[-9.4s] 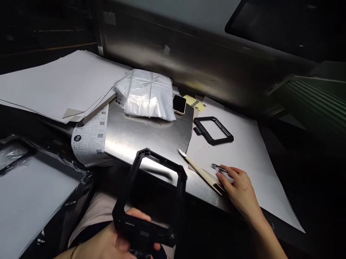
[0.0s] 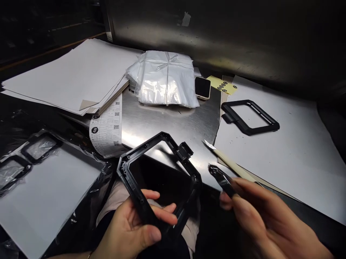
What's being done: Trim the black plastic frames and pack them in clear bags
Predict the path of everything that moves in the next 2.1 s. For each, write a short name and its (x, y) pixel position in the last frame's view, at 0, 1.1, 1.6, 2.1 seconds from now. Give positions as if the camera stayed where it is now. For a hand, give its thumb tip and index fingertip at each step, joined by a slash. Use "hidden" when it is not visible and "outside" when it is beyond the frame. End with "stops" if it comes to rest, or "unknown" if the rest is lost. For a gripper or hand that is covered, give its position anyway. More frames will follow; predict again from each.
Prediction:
black plastic frame: (159, 186) (133, 174) (107, 182) (110, 228)
metal nail clipper: (222, 180) (200, 164) (200, 164) hidden
clear plastic bag: hidden (159, 82) (188, 111) (152, 194)
left hand: (160, 229)/(161, 200) (111, 166)/(118, 174) (116, 174)/(122, 178) (104, 221)/(104, 216)
right hand: (227, 189)/(224, 175) (174, 86)/(173, 83) (180, 110)/(174, 119) (108, 230)/(114, 233)

